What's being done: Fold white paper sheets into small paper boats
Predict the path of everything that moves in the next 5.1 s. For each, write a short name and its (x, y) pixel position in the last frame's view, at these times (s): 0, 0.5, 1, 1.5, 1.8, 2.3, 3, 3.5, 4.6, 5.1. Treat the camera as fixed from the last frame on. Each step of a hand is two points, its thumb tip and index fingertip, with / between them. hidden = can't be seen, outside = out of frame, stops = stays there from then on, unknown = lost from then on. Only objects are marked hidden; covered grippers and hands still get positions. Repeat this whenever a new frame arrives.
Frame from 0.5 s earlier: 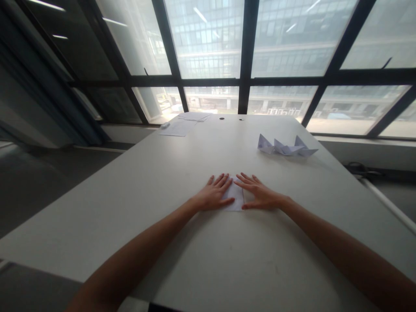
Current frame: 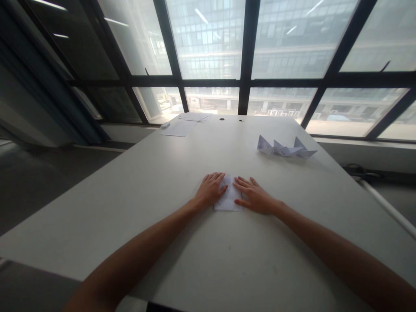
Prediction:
folded white paper sheet: (228, 194) (228, 194) (227, 190) (236, 189) (238, 189) (236, 188) (234, 191) stops
left hand: (226, 186)/(226, 174) (225, 185)/(228, 173) (224, 175)/(222, 166) (236, 190)/(242, 182) (234, 191)/(239, 184) (234, 192)/(233, 189) (238, 200)/(239, 181) (235, 200)/(235, 181) (235, 199)/(233, 177) (236, 200)/(234, 176)

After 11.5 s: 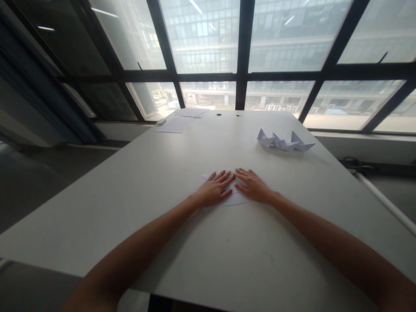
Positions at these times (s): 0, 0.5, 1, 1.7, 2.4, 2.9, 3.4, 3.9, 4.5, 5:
right hand: (237, 185)/(232, 174) (241, 182)/(233, 173) (238, 184)/(232, 173) (244, 181)/(232, 172) (237, 184)/(231, 180) (240, 182)/(234, 173) (238, 184)/(234, 173) (239, 183)/(234, 174) (237, 185)/(230, 180) (237, 187)/(230, 180)

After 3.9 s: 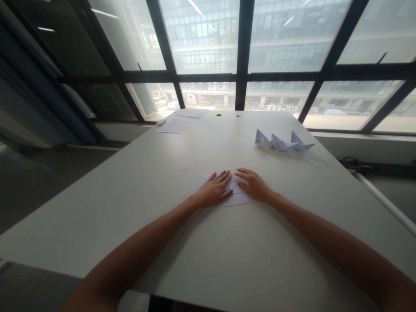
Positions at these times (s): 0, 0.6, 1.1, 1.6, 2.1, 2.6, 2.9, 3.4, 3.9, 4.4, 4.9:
right hand: (239, 183)/(234, 174) (237, 186)/(229, 181) (237, 187)/(230, 181) (237, 186)/(229, 180) (240, 183)/(234, 177) (240, 183)/(234, 176) (241, 183)/(234, 178) (240, 181)/(235, 177) (240, 180)/(237, 170) (238, 183)/(237, 176) (238, 184)/(237, 183)

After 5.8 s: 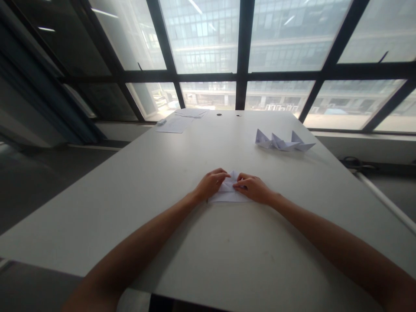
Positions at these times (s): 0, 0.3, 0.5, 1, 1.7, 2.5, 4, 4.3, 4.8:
folded white paper sheet: (231, 189) (231, 190) (231, 190) (233, 190) (236, 185) (236, 181) (239, 181) (232, 179) (231, 178)
left hand: (225, 178)/(232, 178) (229, 186)/(237, 176) (229, 188)/(237, 177) (231, 191)/(237, 177) (233, 193)/(238, 183) (228, 184)/(233, 182) (236, 195)/(240, 180) (235, 192)/(237, 175) (226, 186)/(226, 174)
right hand: (236, 188)/(233, 188) (237, 188)/(232, 187) (236, 188)/(232, 187) (236, 189)/(233, 188) (239, 184)/(235, 183) (245, 185)/(239, 185) (254, 179)/(247, 164) (234, 188)/(232, 174) (237, 185)/(237, 172)

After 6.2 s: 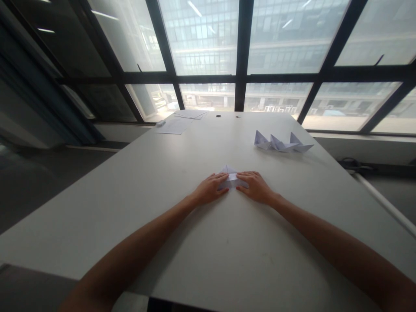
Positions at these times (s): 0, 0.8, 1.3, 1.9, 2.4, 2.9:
left hand: (228, 189)/(231, 176) (213, 184)/(226, 176) (230, 191)/(232, 177) (230, 191)/(232, 176) (230, 191)/(233, 177) (225, 183)/(218, 171)
right hand: (237, 187)/(235, 177) (249, 178)/(239, 175) (236, 186)/(230, 176) (232, 190)/(235, 175) (233, 185)/(236, 170) (231, 189)/(232, 176)

